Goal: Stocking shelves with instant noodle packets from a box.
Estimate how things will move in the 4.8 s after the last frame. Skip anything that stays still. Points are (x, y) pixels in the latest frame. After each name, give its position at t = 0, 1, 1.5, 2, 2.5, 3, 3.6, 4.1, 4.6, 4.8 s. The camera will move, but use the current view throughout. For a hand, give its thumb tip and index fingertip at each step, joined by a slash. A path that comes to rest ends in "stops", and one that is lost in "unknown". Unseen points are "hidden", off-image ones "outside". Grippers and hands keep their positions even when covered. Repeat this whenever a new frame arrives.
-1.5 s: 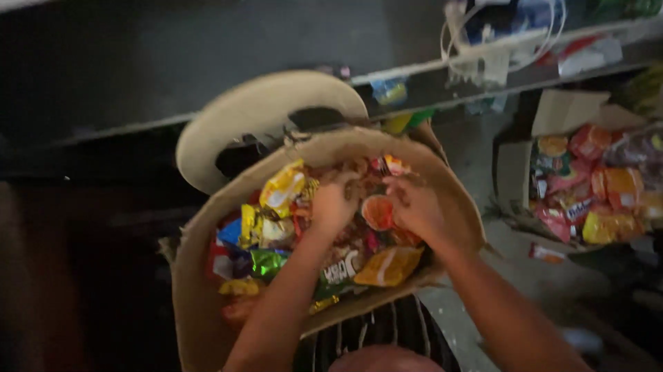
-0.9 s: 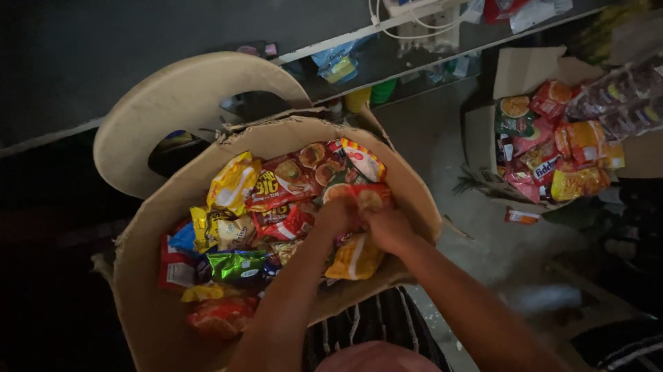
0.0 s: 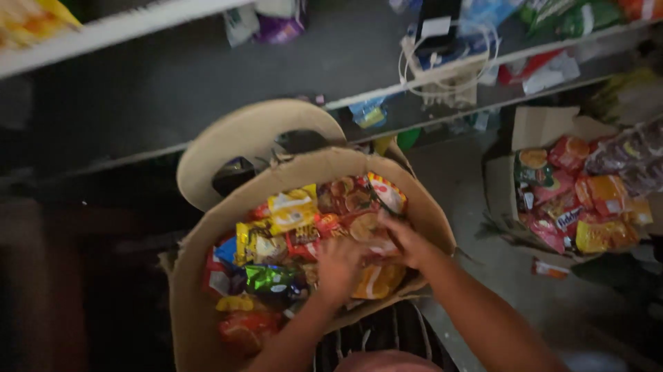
red Xtra Big noodle packet: (352, 231) (408, 177) outside outside outside outside hidden hidden hidden hidden
left hand: (360, 260)/(364, 250) (350, 190)/(345, 185) outside outside outside outside outside outside (276, 216)/(275, 206) (294, 256)/(291, 262)
right hand: (381, 216)/(364, 225) (431, 182)/(429, 154) outside outside outside outside outside outside (343, 206)/(338, 195) (338, 250)/(331, 238)

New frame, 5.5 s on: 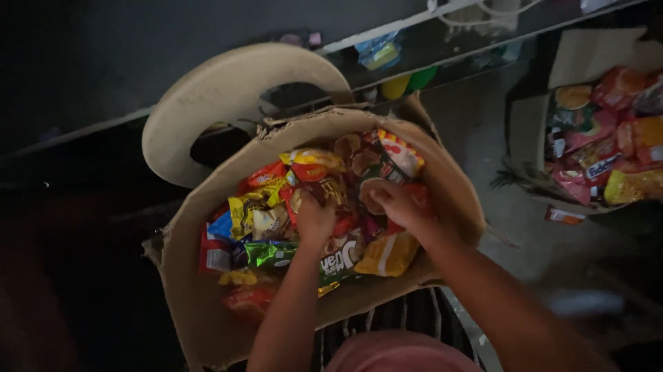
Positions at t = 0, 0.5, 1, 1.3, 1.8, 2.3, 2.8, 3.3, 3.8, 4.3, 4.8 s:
maroon and red Xtra Big noodle packet: (329, 194) (368, 160) outside hidden hidden hidden hidden hidden hidden hidden hidden
yellow noodle packet: (313, 161) (313, 161) (313, 161) (313, 161) (313, 161) (313, 161) (313, 161) (313, 161) (313, 161) (313, 161) (308, 196)
small red chicken noodle packet: (337, 221) (337, 221) (337, 221) (337, 221) (337, 221) (337, 221) (337, 221) (337, 221) (337, 221) (338, 225) (330, 242)
left hand: (336, 198)/(316, 196) (332, 176)/(325, 155) (288, 32)/(263, 48) outside outside outside outside (322, 198)/(319, 188) (321, 221)/(299, 210) (323, 225)/(312, 213) (304, 202)/(282, 188)
right hand: (372, 193)/(367, 184) (420, 154)/(389, 129) outside outside outside outside outside (387, 165)/(385, 157) (390, 244)/(378, 224) (387, 230)/(381, 223) (373, 226)/(370, 213)

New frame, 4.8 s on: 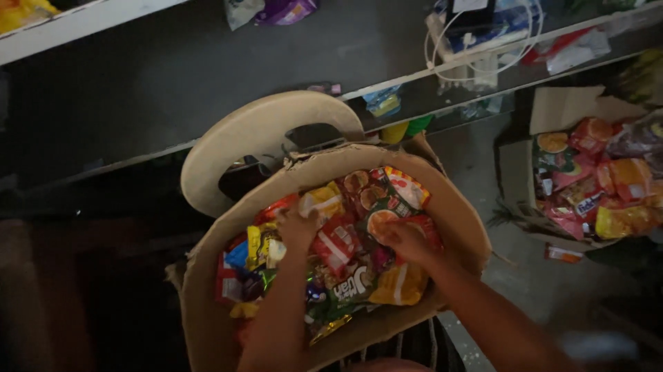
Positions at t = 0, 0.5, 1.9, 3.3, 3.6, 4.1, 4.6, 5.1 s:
small red chicken noodle packet: outside outside outside outside outside (193, 1) outside outside
yellow noodle packet: (322, 203) (338, 195) outside outside outside outside stops
left hand: (316, 212)/(296, 198) (332, 212)/(333, 203) outside outside outside outside outside outside
right hand: (381, 239)/(378, 227) (395, 214)/(382, 226) outside outside outside outside outside outside

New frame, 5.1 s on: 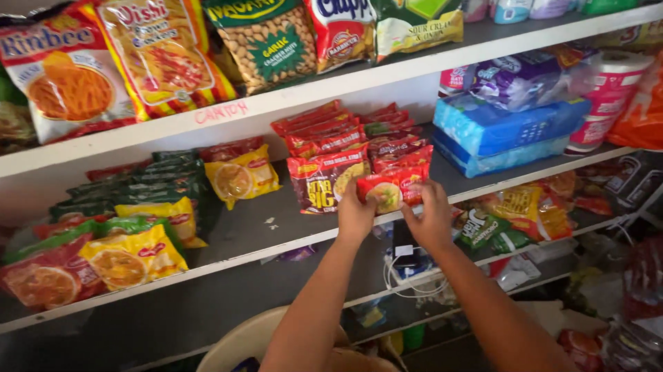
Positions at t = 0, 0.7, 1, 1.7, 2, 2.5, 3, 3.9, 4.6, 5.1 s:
small red chicken noodle packet: (391, 191) (386, 186) (394, 207) stops
small red chicken noodle packet: hidden hidden outside outside outside outside outside (326, 210) (330, 209) hidden
left hand: (376, 196)/(356, 176) (367, 197)/(348, 170) (355, 247)/(347, 233) outside outside outside outside (318, 227)/(308, 216) (324, 228)/(306, 217) (318, 243)/(296, 237)
right hand: (402, 203)/(414, 185) (407, 196)/(422, 182) (407, 247)/(424, 230) outside outside outside outside (349, 223)/(331, 191) (352, 223)/(352, 198) (362, 292)/(365, 271)

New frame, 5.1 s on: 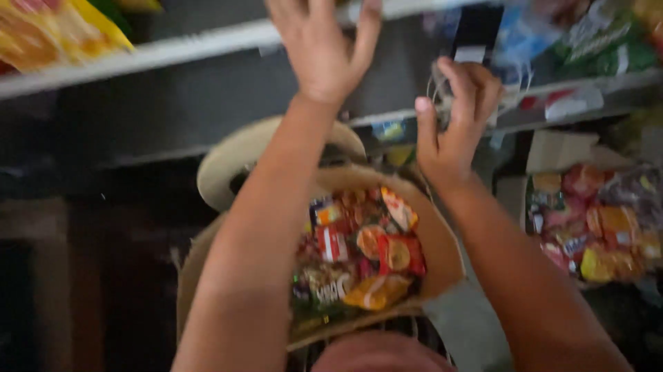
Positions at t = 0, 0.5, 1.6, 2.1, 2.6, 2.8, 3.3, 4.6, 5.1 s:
yellow noodle packet: (376, 292) (376, 292) (377, 219) (395, 209) (383, 205) (360, 247) (348, 107) outside outside
red noodle packet with brown bowl picture: (400, 254) (387, 261) (400, 282) stops
left hand: (371, 3)/outside (350, 275)/(355, 268) (333, 216)/(346, 228) (353, 211)/(350, 202) (353, 206)/(356, 200) (364, 221)/(363, 218) (305, 147)/(288, 113) outside outside
right hand: (425, 97)/(442, 65) (388, 254)/(381, 244) (411, 206)/(405, 212) (432, 195)/(417, 193) (396, 202)/(434, 150) (362, 230)/(365, 189) (393, 102)/(384, 96) outside outside

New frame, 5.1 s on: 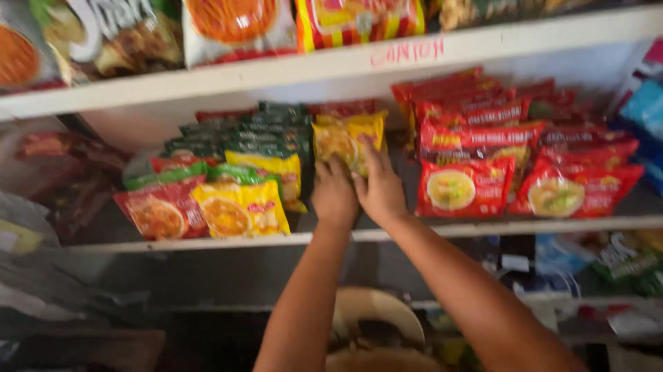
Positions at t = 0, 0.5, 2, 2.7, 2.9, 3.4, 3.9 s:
yellow noodle packet: (349, 144) hidden hidden (336, 137) stops
dark green pancit canton packet: outside outside outside (412, 306) (377, 237) (335, 166) (328, 162)
left hand: (354, 176)/(332, 153) (401, 236)/(405, 225) outside (353, 288)/(354, 297) (319, 211)/(315, 214) (305, 164)/(287, 154) (339, 183)/(334, 172)
right hand: (357, 176)/(371, 135) (446, 292)/(440, 282) outside (463, 281)/(455, 285) (427, 220)/(428, 212) (366, 153)/(368, 159) (357, 174)/(365, 151)

